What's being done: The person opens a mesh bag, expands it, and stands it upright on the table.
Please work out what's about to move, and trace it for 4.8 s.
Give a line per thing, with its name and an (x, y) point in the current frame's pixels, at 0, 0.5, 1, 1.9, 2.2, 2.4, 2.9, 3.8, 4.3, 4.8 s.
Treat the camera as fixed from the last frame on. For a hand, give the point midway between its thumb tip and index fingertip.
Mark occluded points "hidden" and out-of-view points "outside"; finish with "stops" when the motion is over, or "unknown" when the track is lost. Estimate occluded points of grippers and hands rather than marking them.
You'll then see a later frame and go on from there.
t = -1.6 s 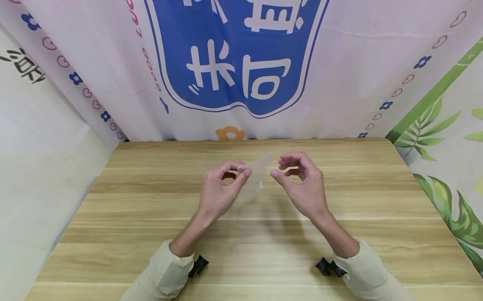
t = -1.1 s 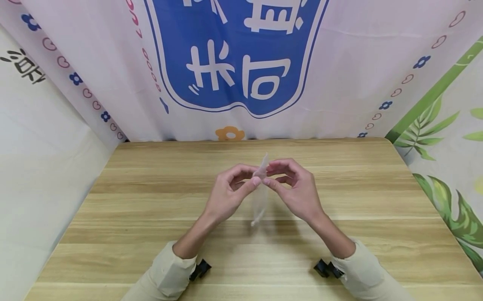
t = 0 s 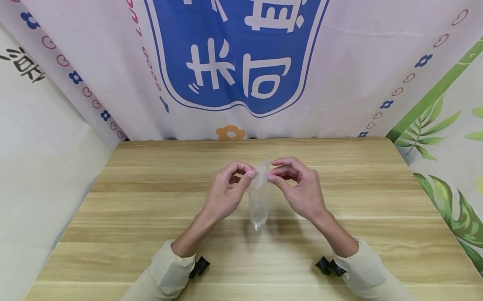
small white mesh drawstring bag: (260, 196) (268, 194) (266, 198) (265, 195) (268, 195) (270, 197) (265, 196) (264, 191) (265, 179) (265, 172)
left hand: (247, 174) (250, 175) (250, 177) (247, 177) (250, 178) (251, 181) (249, 181) (251, 186) (254, 178) (252, 184)
right hand: (263, 172) (266, 170) (266, 170) (265, 173) (266, 172) (266, 171) (269, 169) (261, 184) (269, 173) (265, 176)

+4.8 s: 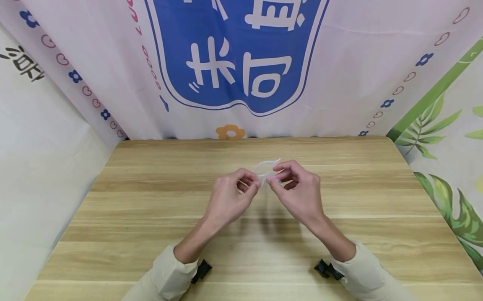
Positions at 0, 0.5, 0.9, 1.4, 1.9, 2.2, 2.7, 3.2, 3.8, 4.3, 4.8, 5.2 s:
small white mesh drawstring bag: (265, 171) (263, 177) (262, 177) (264, 181) (262, 174) (262, 175) (262, 175) (264, 176) (263, 177) (265, 179) (268, 184) (262, 186)
left hand: (253, 183) (246, 183) (246, 179) (249, 182) (243, 179) (247, 177) (242, 178) (247, 179) (246, 179) (245, 180) (252, 181) (247, 178)
right hand: (265, 175) (263, 179) (262, 177) (267, 178) (269, 174) (267, 174) (269, 176) (268, 176) (269, 176) (272, 176) (263, 180) (260, 184)

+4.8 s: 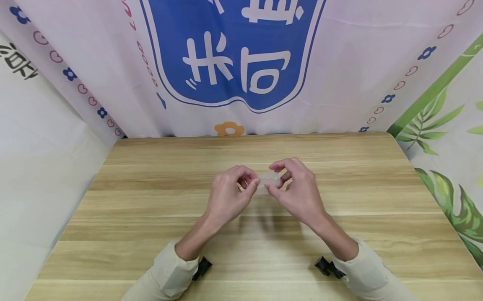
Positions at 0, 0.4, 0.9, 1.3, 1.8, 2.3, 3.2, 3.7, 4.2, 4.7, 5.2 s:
right hand: (262, 178) (259, 182) (263, 176) (263, 178) (266, 173) (261, 175) (261, 178) (265, 173) (267, 174) (273, 177) (264, 177)

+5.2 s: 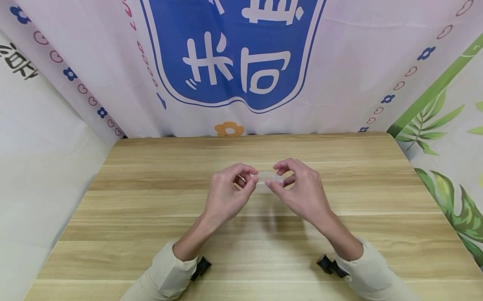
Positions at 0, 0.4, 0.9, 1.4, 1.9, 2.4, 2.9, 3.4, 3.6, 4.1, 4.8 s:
small white mesh drawstring bag: (266, 181) (266, 184) (263, 187) (267, 185) (260, 184) (258, 180) (262, 177) (262, 165) (263, 159) (265, 154) (264, 161)
left hand: (250, 177) (252, 179) (248, 178) (253, 180) (246, 174) (241, 171) (243, 170) (252, 175) (248, 171) (238, 160) (243, 165)
right hand: (264, 177) (260, 182) (259, 183) (264, 174) (258, 180) (261, 173) (267, 168) (269, 165) (274, 161) (278, 159) (273, 163)

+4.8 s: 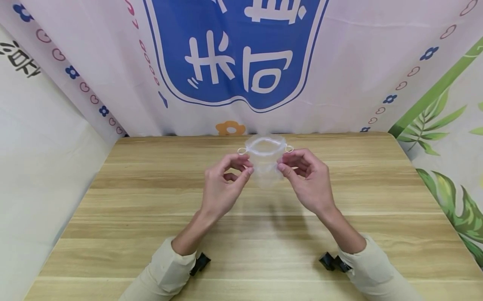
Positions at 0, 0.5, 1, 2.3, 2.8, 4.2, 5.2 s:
small white mesh drawstring bag: (266, 161) (266, 166) (264, 170) (262, 189) (262, 192) (264, 190) (258, 186)
left hand: (244, 164) (245, 167) (250, 171) (245, 181) (244, 184) (250, 199) (244, 180)
right hand: (275, 162) (275, 162) (268, 167) (268, 181) (269, 185) (259, 185) (260, 190)

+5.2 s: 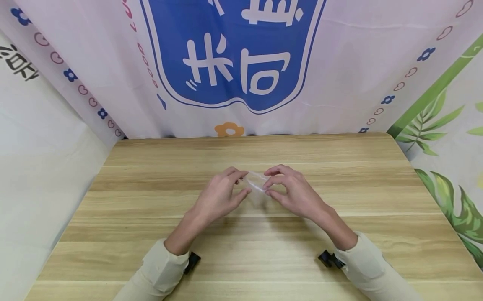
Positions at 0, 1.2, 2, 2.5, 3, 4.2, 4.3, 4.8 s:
left hand: (242, 182) (242, 193) (239, 179) (244, 178) (245, 177) (240, 183) stops
right hand: (258, 192) (257, 183) (261, 177) (260, 172) (259, 175) (264, 186) stops

